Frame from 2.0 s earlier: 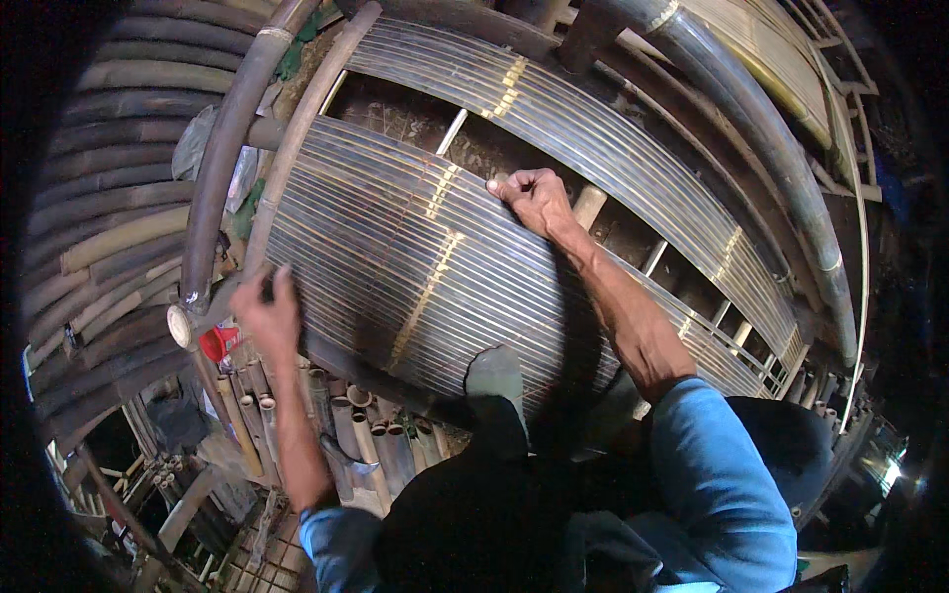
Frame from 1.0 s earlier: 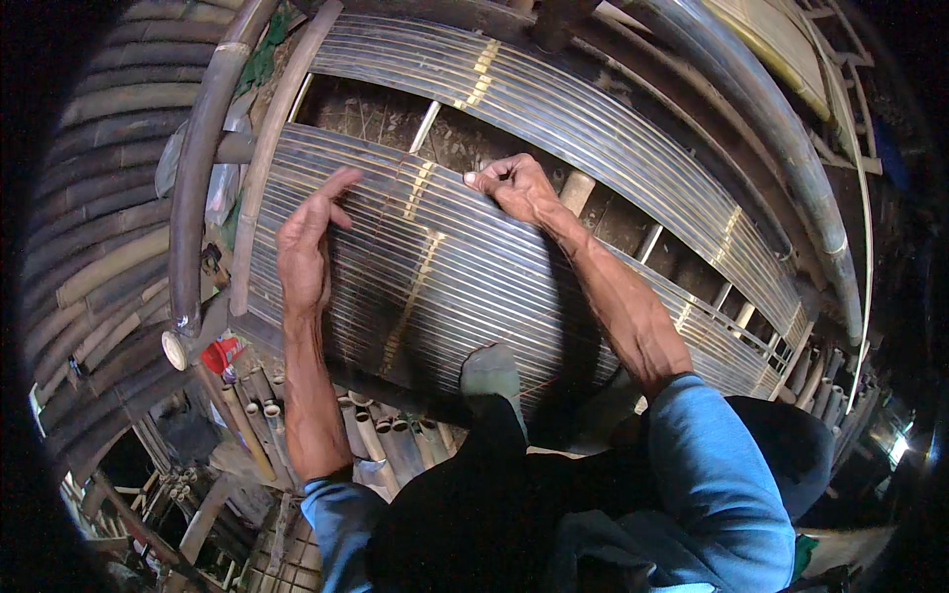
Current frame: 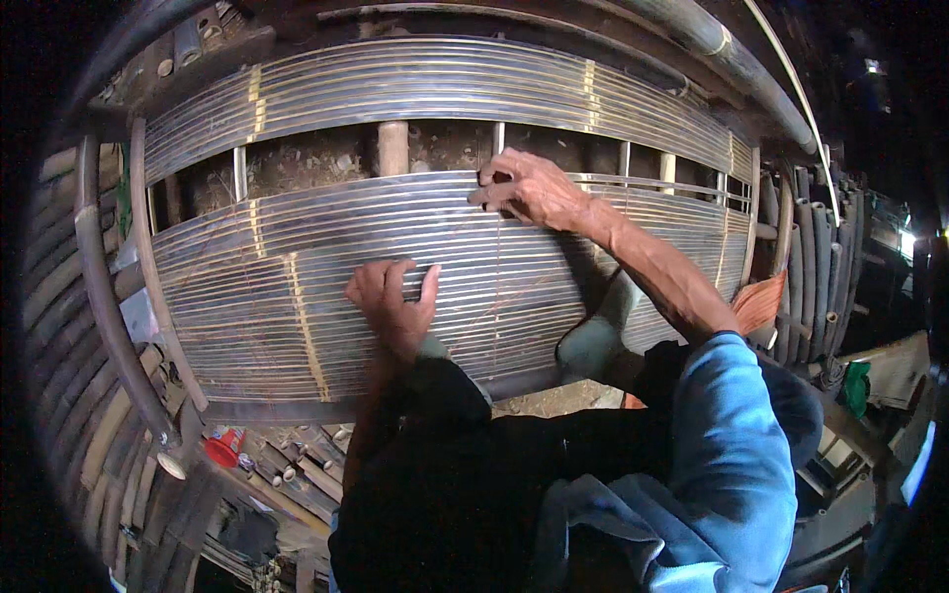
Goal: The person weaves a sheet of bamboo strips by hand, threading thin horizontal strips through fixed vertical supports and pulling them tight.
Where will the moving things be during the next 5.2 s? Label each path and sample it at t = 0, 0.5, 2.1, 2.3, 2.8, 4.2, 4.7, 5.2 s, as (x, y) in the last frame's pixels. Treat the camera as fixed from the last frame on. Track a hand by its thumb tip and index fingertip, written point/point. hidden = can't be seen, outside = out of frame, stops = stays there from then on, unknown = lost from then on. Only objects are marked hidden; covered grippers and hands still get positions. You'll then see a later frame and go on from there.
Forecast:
long thin bamboo strip: (482, 175) (488, 175) (492, 174) (492, 174) (492, 174) (492, 174) (493, 174) (564, 168)
thin orange binding string: (498, 245) (499, 221) (491, 182) (493, 181) (547, 172) (531, 196) (473, 164) (579, 140)
left hand: (430, 271)/(409, 265) (449, 241)/(443, 234) (470, 153)/(468, 158) (479, 154)/(480, 163) (476, 148)/(485, 137) (425, 257)/(429, 258) (372, 209)/(344, 189) (474, 143)/(442, 134)
right hand: (497, 201)/(475, 193) (493, 194)/(488, 190) (535, 154)/(528, 136) (518, 155)/(510, 135) (577, 210)/(577, 207) (592, 166)/(576, 174) (497, 182)/(491, 163) (664, 123)/(654, 122)

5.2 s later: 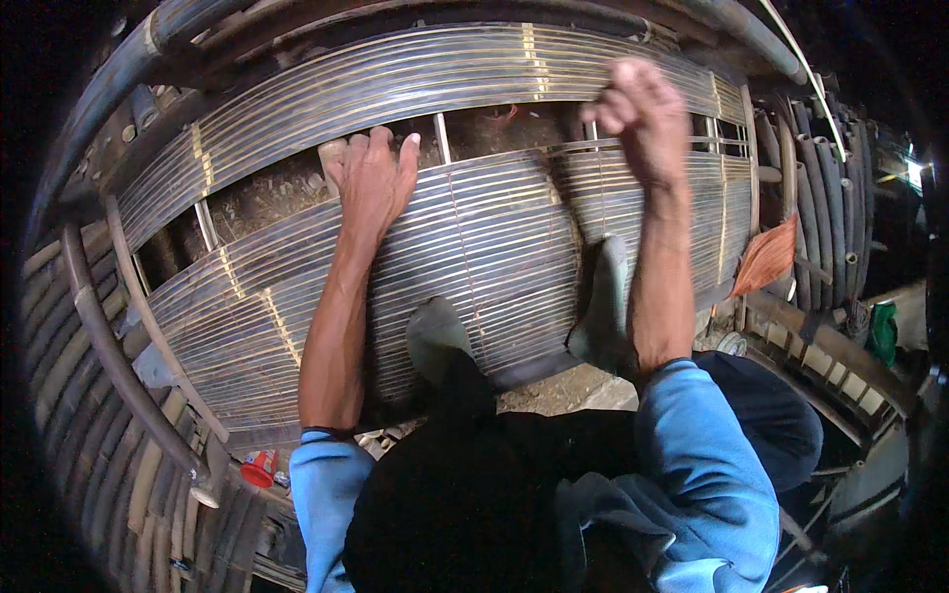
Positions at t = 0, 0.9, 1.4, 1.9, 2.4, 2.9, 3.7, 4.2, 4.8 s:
thin orange binding string: (512, 114) (483, 149) (488, 184) (440, 181) (402, 248) (370, 370) (456, 214) hidden hidden
thin orange binding string: (602, 185) (602, 185) (602, 185) (602, 185) (602, 185) (602, 185) (602, 185) (604, 166) (560, 200)
left hand: (416, 141)/(386, 138) (418, 132)/(442, 130) (450, 148)/(427, 97) (420, 219)/(393, 173) (312, 455)/(327, 464) (314, 472)/(320, 475) (379, 220)/(366, 224) (539, 203)/(530, 186) (505, 201)/(504, 216)
right hand: (609, 71)/(598, 73) (827, 195)/(817, 169) (806, 291)/(798, 282) (670, 97)/(655, 101) (440, 145)/(446, 133) (405, 315)/(420, 304) (608, 137)/(620, 150) (577, 175)/(569, 158) (556, 191)/(561, 178)

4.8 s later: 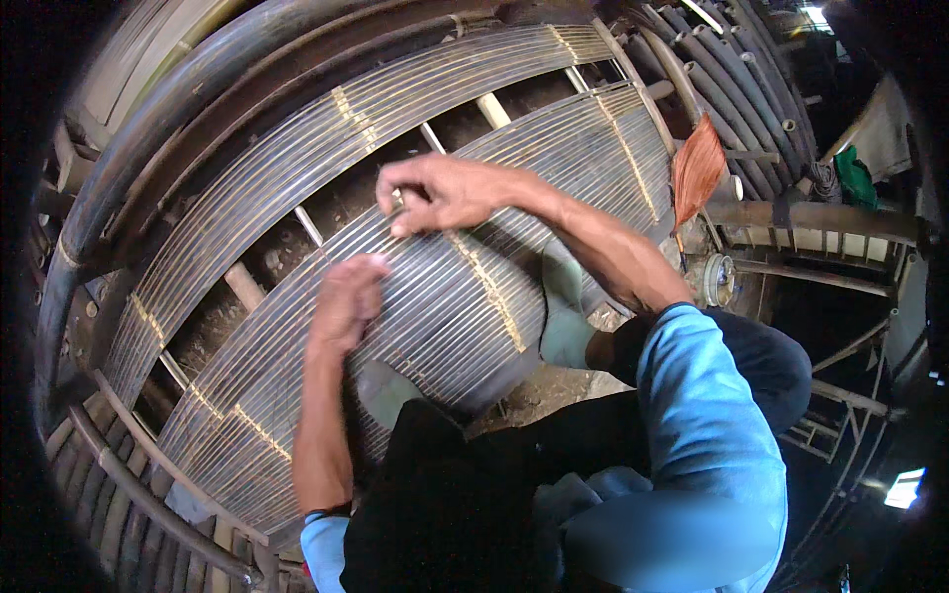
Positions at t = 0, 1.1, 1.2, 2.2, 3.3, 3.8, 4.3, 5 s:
thin orange binding string: (389, 242) (447, 158) (452, 158) (397, 332) hidden hidden hidden hidden
thin orange binding string: hidden hidden hidden hidden hidden hidden (594, 118) (632, 82)
left hand: (376, 257)/(382, 269) (450, 165)/(440, 157) (460, 185)/(448, 177) outside/(194, 583) (184, 68)/(156, 74) (119, 157)/(109, 136) (520, 39)/(525, 33) (641, 104)/(639, 105)
right hand: (398, 231)/(403, 215) (462, 153)/(463, 154) (461, 182)/(464, 178) (456, 316)/(486, 320) (609, 122)/(611, 120) (584, 92)/(589, 99) (597, 131)/(602, 122) (647, 78)/(636, 77)

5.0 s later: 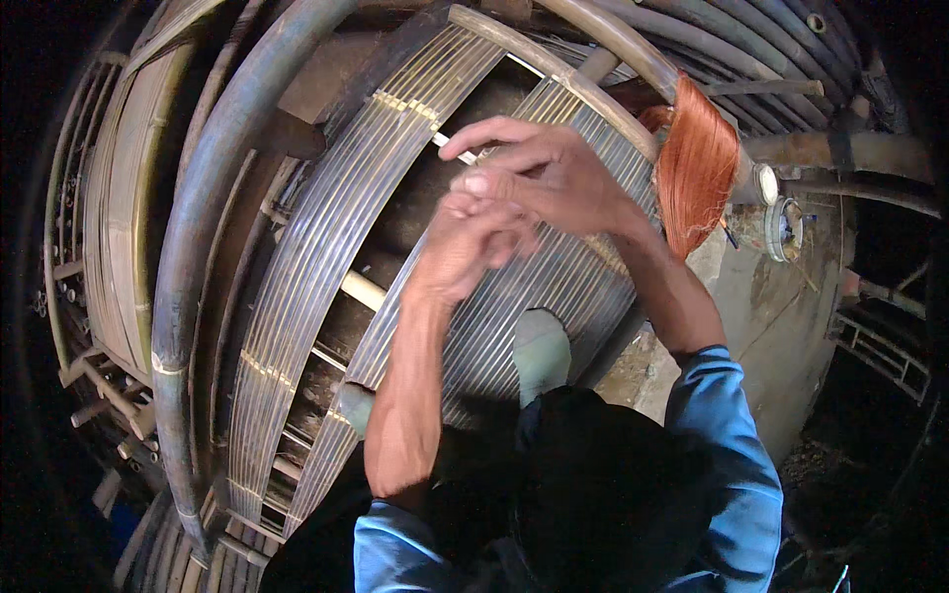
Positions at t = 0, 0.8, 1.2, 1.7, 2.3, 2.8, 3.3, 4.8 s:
long thin bamboo strip: (350, 371) (350, 371) (350, 371) (350, 371) (350, 371) (350, 371) (350, 371) (340, 353)
thin orange binding string: (472, 185) (461, 137) (516, 148) (509, 181) (499, 170) (503, 175) (497, 171) (491, 164)
left hand: (513, 205)/(521, 190) (453, 165)/(462, 169) (436, 171)/(446, 172) (452, 154)/(460, 159) (460, 169)/(476, 180) (461, 170)/(474, 183) (468, 168)/(480, 184) (403, 244)/(393, 261)
right hand: (476, 189)/(468, 180) (485, 149)/(475, 152) (675, 127)/(659, 141) (801, 258)/(826, 258) (506, 171)/(508, 186) (521, 181)/(533, 184) (508, 172)/(516, 169) (499, 163)/(493, 184)

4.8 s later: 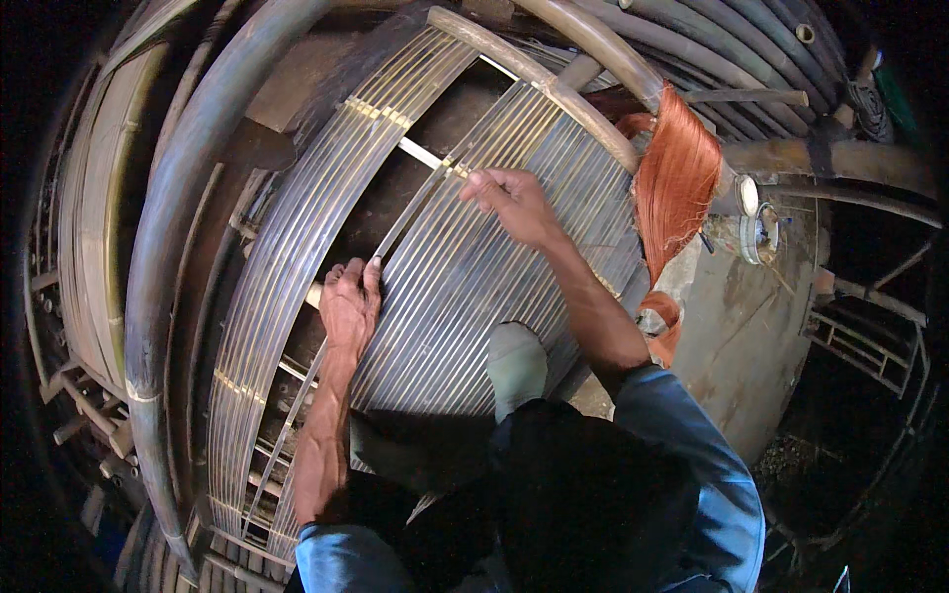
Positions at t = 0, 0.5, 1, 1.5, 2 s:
thin orange binding string: (461, 178) (461, 177) (391, 175) (420, 126) (425, 120)
left hand: (372, 261)/(362, 278) (380, 268)/(375, 284) (380, 209)/(403, 195) (416, 184)/(406, 190) (421, 175)/(409, 165)
right hand: (469, 178)/(463, 198) (471, 171)/(464, 191) (406, 161)/(396, 139) (442, 144)/(424, 137) (446, 155)/(448, 151)

